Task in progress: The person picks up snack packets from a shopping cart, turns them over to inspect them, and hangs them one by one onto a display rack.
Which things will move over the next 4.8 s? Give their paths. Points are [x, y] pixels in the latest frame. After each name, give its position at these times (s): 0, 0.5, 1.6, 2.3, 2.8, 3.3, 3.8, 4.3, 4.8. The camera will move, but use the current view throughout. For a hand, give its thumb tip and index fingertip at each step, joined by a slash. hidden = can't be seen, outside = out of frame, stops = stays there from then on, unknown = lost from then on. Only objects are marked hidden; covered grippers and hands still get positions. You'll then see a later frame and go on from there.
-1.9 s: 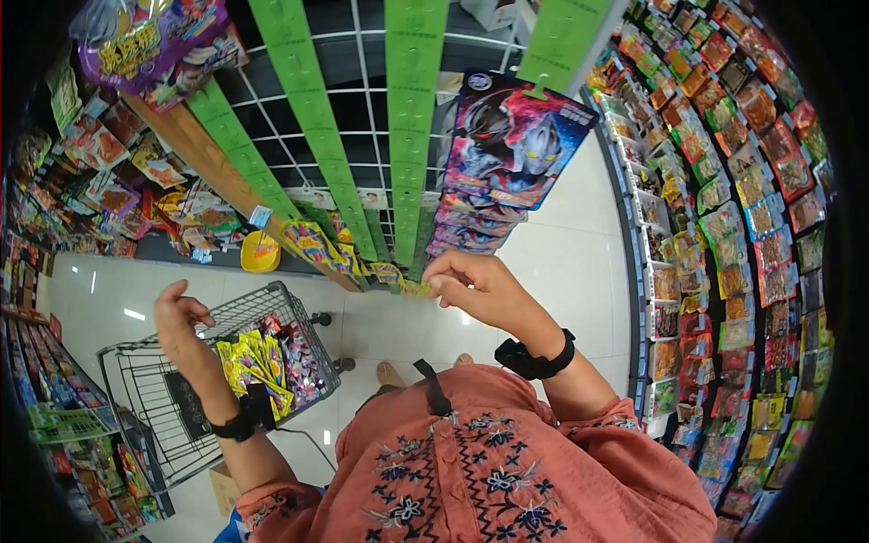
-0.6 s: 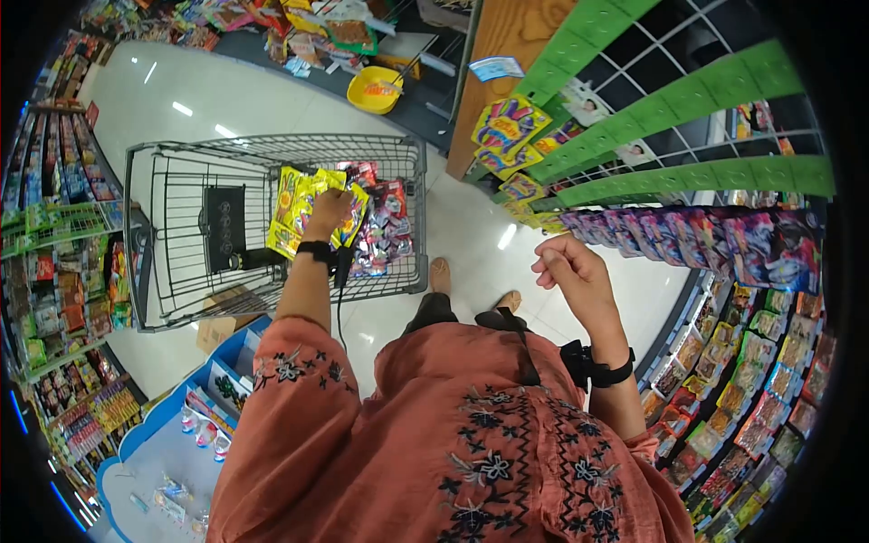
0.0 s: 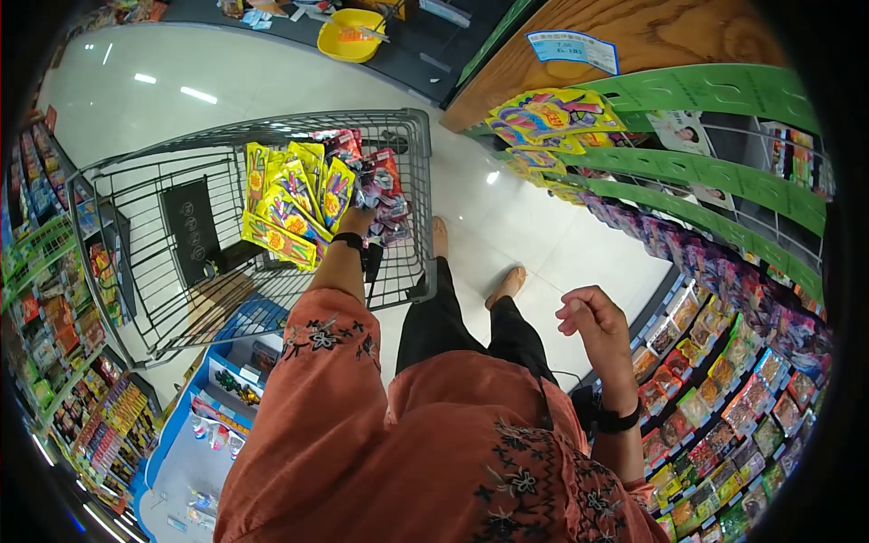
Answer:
red Ultraman snack packet: hidden hidden [714, 446] [723, 432] [723, 428] [725, 427] [729, 421] [732, 415] [739, 424]
left hand: [374, 210]/[363, 221] [354, 214]/[350, 212] [714, 434]/[704, 450] [725, 421]/[707, 438] [727, 420]/[709, 438] [730, 417]/[712, 435] [733, 419]/[718, 434] [741, 416]/[726, 428] [742, 419]/[728, 429]
right hand: [576, 301]/[566, 300] [586, 314]/[577, 305] [730, 432]/[726, 425] [738, 423]/[734, 417] [739, 421]/[736, 410] [744, 418]/[738, 411] [752, 409]/[749, 397] [749, 408]/[753, 384] [749, 433]/[759, 415]

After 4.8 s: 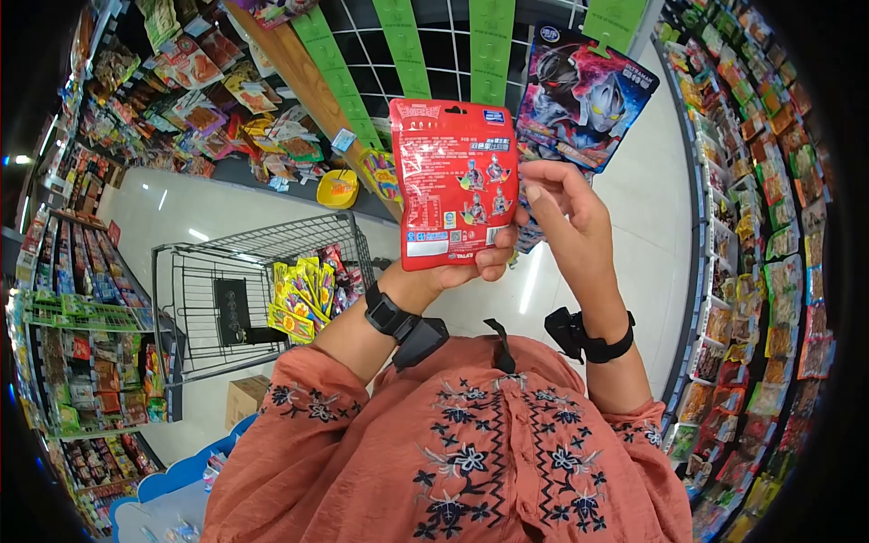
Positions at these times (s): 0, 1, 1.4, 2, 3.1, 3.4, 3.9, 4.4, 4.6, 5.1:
red Ultraman snack packet: [455, 183] [526, 149] [550, 177] [594, 78] [594, 53] [594, 54] [597, 50] [594, 56] [595, 60] [590, 64]
left hand: [476, 183]/[519, 218] [498, 141]/[508, 149] [543, 114]/[546, 106] outside outside outside outside outside outside outside
right hand: [535, 191]/[528, 171] [548, 209]/[585, 143] [618, 154]/[593, 150] [680, 35]/[657, 29] [668, 9]/[655, 15] [662, 6]/[652, 14] [660, 6]/[646, 11] [662, 14]/[650, 22] [663, 18]/[653, 24] [662, 44]/[660, 39]

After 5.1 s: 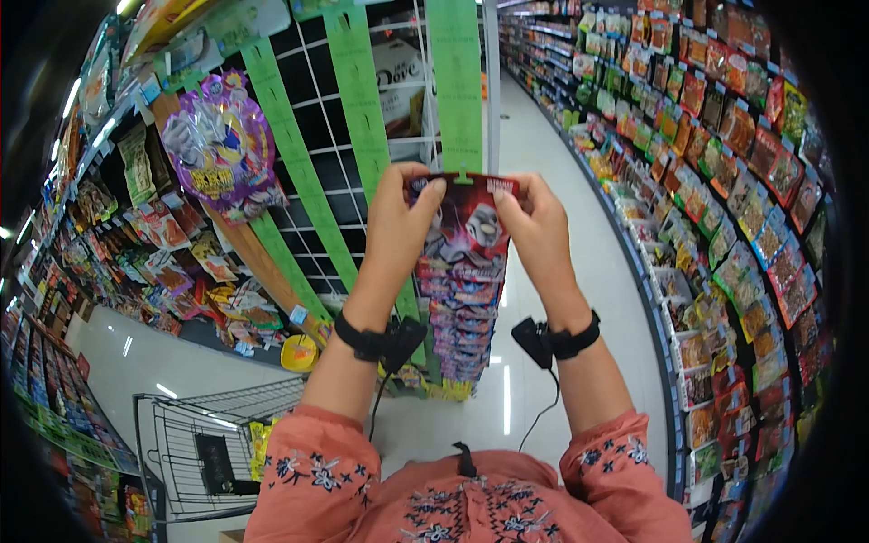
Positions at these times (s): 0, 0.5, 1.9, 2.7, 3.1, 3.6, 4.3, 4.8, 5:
red Ultraman snack packet: hidden hidden [325, 455] [291, 422] [265, 373] [385, 316] [415, 274] [443, 286] [469, 288]
left hand: [438, 183]/[422, 172] [315, 357]/[315, 356] [322, 458]/[320, 467] [290, 430]/[288, 431] [241, 383]/[242, 377] [346, 322]/[355, 323] [374, 280]/[378, 293] [399, 291]/[403, 300] [429, 282]/[427, 280]
right hand: [501, 194]/[502, 187] [463, 316]/[457, 315] [365, 396]/[365, 400] [366, 388]/[365, 392] [333, 366]/[332, 366] [417, 320]/[404, 307] [459, 326]/[451, 296] [482, 294]/[467, 283] [497, 282]/[480, 279]

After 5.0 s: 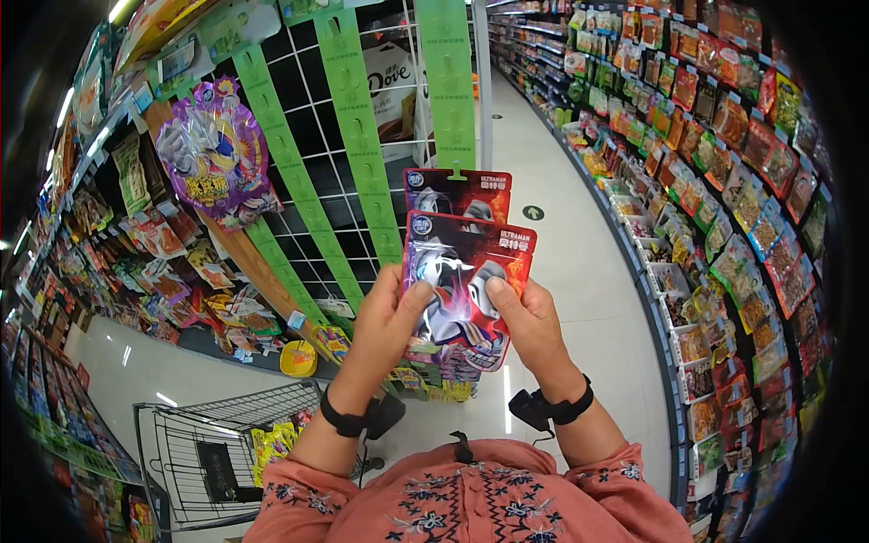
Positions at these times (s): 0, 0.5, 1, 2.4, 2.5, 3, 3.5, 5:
red Ultraman snack packet: [464, 289] [467, 244] [453, 170] [435, 167] [436, 167] [433, 167] [432, 179] [485, 191]
left hand: [425, 284]/[423, 282] [445, 185]/[449, 180] [431, 113]/[431, 119] [445, 118]/[424, 129] [447, 117]/[425, 128] [449, 116]/[421, 128] [442, 135]/[422, 139] [353, 453]/[349, 458]
right hand: [493, 282]/[475, 279] [513, 215]/[494, 211] [496, 125]/[490, 139] [508, 119]/[506, 144] [510, 119]/[507, 143] [513, 122]/[504, 140] [502, 141]/[504, 149] [436, 393]/[432, 394]

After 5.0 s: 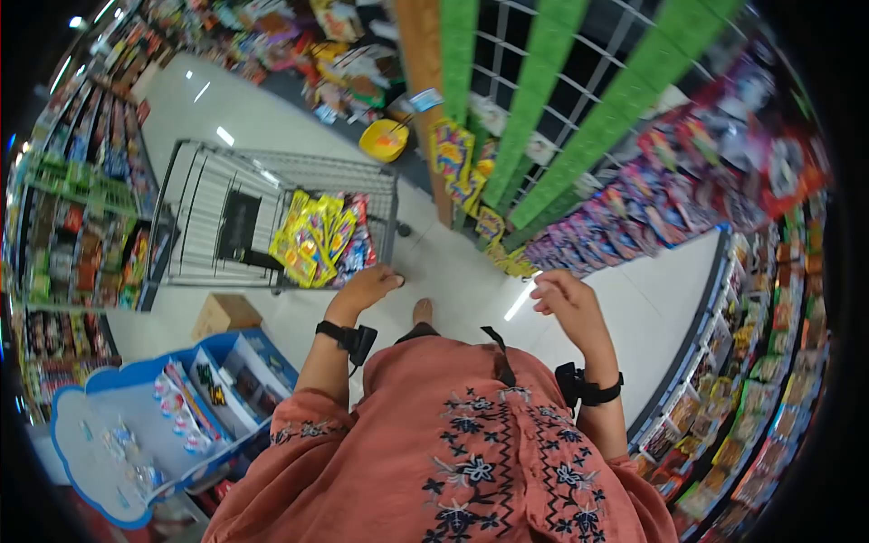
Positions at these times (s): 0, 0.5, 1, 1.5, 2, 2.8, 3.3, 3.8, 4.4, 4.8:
blue Ultraman snack packet: [357, 251] [357, 251] [357, 251] [358, 242] [354, 247] [328, 172] [426, 188] [558, 200] [580, 175] [635, 178]
left hand: [399, 281]/[389, 280] [335, 239]/[328, 248] [347, 245]/[345, 249] [356, 238]/[357, 241] [351, 240]/[352, 241] [296, 177]/[296, 172] [377, 148]/[395, 132] [515, 196]/[535, 195] [554, 192]/[567, 184] [602, 278]/[621, 194]
right hand: [544, 288]/[536, 283] [487, 251]/[483, 255] [463, 253]/[462, 259] [459, 269]/[458, 274] [452, 269]/[452, 276] [381, 187]/[390, 174] [478, 206]/[464, 213] [610, 253]/[594, 251] [664, 290]/[677, 268] [632, 312]/[681, 227]

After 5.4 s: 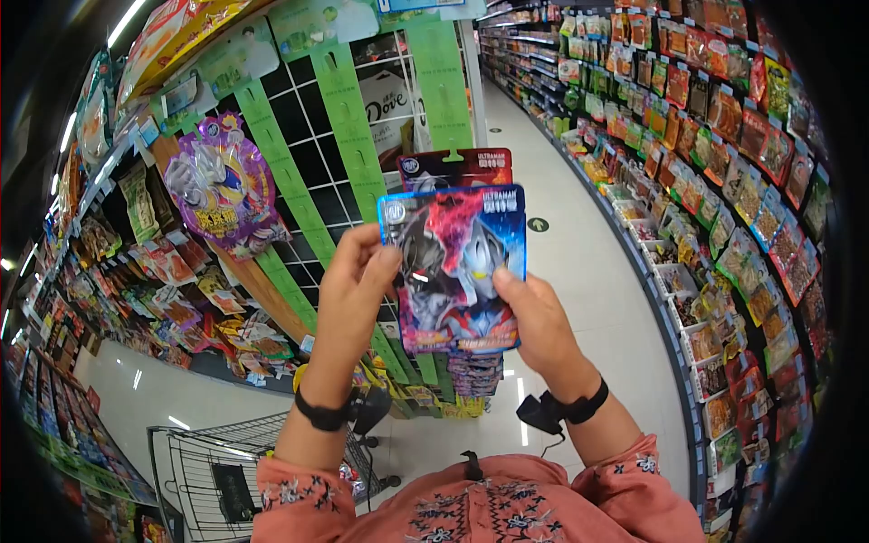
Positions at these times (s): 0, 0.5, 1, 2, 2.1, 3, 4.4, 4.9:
blue Ultraman snack packet: [456, 269] [464, 224] [454, 154] [452, 167] [454, 168] [454, 168] hidden hidden
left hand: [394, 249]/[391, 232] [418, 179]/[416, 178] [403, 105]/[396, 110] [410, 139]/[379, 116] [408, 153]/[376, 124] [391, 447]/[383, 449] [341, 472]/[342, 472] [342, 475]/[342, 480]
right hand: [500, 274]/[472, 283] [519, 183]/[494, 182] [494, 87]/[476, 104] [497, 112]/[508, 131] [510, 113]/[511, 122] [441, 413]/[427, 405] [397, 452]/[400, 456] [405, 450]/[407, 454]

